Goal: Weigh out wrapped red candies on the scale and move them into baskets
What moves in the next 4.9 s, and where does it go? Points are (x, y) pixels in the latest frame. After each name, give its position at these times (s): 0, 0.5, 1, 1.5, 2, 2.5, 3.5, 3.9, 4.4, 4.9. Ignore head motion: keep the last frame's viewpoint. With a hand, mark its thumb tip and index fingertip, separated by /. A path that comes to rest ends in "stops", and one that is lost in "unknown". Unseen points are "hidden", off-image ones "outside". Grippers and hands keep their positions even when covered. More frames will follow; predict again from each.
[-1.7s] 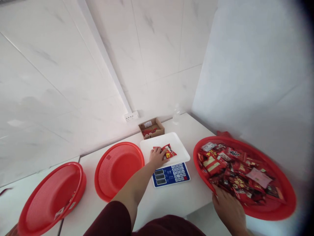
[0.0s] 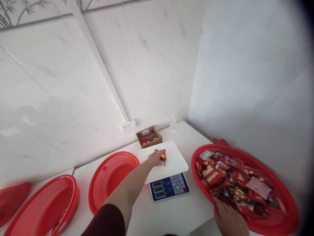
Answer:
red and yellow candy packet: (162, 156) (136, 158) (113, 182) stops
handful of red candies: hidden hidden hidden hidden (243, 190) (217, 177) (176, 156) (162, 201) (165, 199) (153, 200)
left hand: (160, 161)/(161, 160) (140, 165)/(142, 163) (127, 184)/(125, 178) (141, 184)/(140, 176) (140, 185)/(141, 177) (149, 191)/(151, 182) (140, 201)/(141, 193) (159, 203)/(157, 188) (170, 191)/(174, 195) (155, 195)/(157, 195)
right hand: (219, 207)/(211, 198) (218, 206)/(210, 197) (220, 194)/(222, 184) (222, 200)/(216, 188) (232, 186)/(233, 184) unknown

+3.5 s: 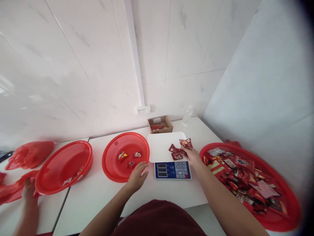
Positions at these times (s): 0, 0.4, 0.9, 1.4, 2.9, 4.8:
handful of red candies: (186, 144) (168, 175) (171, 175) (160, 174) (160, 175) (152, 176)
left hand: (147, 172)/(149, 166) (166, 176)/(164, 165) (178, 169)/(180, 174) (161, 170)/(163, 171) (162, 171)/(163, 171) (153, 171)/(155, 171)
right hand: (179, 145)/(182, 147) (167, 180)/(166, 178) (175, 171)/(169, 162) (229, 193)/(229, 183) (227, 183)/(233, 178) unknown

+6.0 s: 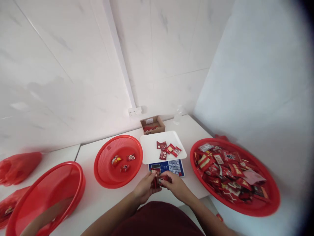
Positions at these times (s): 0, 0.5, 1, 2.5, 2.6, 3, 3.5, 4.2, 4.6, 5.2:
pinkish red wrapped candy: hidden hidden hidden (188, 159) (181, 153) (167, 142) stops
handful of red candies: (158, 180) (167, 182) (156, 179) (147, 178) (147, 179) (140, 179) (140, 176) (136, 177) (135, 180) (166, 190)
left hand: (156, 169)/(159, 173) (163, 171)/(168, 178) (160, 174)/(160, 173) (150, 172)/(148, 175) (151, 173)/(149, 175) (143, 172)/(142, 175) (139, 168)/(142, 170) (137, 166)/(141, 171) (135, 163)/(138, 174) (164, 179)/(168, 186)
right hand: (160, 181)/(159, 178) (167, 187)/(166, 179) (196, 168)/(193, 166) (186, 154)/(186, 154) (179, 149)/(178, 149) (188, 164)/(187, 162) (200, 183)/(202, 179) (202, 184)/(203, 179) (201, 183)/(202, 178) (160, 193)/(161, 176)

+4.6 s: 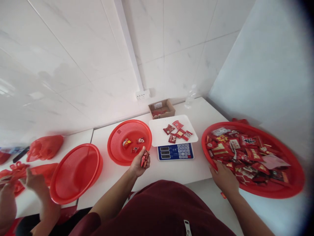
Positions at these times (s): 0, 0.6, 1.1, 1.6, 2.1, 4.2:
handful of red candies: (145, 159) (176, 169) (169, 169) (158, 156) (169, 164) hidden
left hand: (145, 145)/(148, 155) (174, 159)/(177, 166) (173, 166)/(168, 163) (158, 150)/(157, 151) (168, 161)/(166, 161) (152, 161)/(152, 153)
right hand: (211, 165)/(213, 160) (170, 171)/(171, 157) (171, 174)/(168, 160) (177, 177)/(171, 165) (174, 163)/(172, 171) (210, 163)/(212, 158)

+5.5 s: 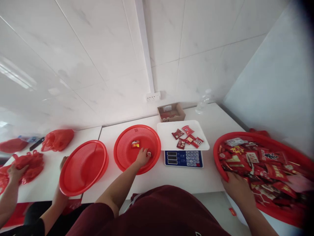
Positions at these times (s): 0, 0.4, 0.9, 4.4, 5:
red plastic basket: (83, 167) (83, 167) (83, 167) (129, 140) (133, 137)
small red and white candy: (149, 154) (104, 157) stops
left hand: (150, 155)/(149, 149) (172, 154)/(174, 146) (182, 152)/(184, 153) (147, 155)/(147, 145) (196, 146)/(191, 130)

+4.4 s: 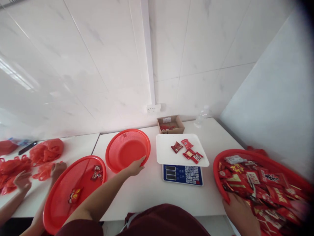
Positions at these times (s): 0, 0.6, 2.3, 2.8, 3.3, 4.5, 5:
red candy with white label: (197, 157) (197, 157) (197, 157) (180, 142) (135, 153) stops
pinkish red wrapped candy: (187, 144) (186, 142) (144, 139) stops
small red wrapped candy: hidden hidden hidden hidden hidden (167, 173) (179, 177)
left hand: (144, 168)/(145, 157) (195, 161)/(190, 144) (175, 150)/(175, 144) (171, 149)/(176, 146) (149, 157)/(150, 153) (173, 175)/(174, 170) (182, 179)/(179, 181)

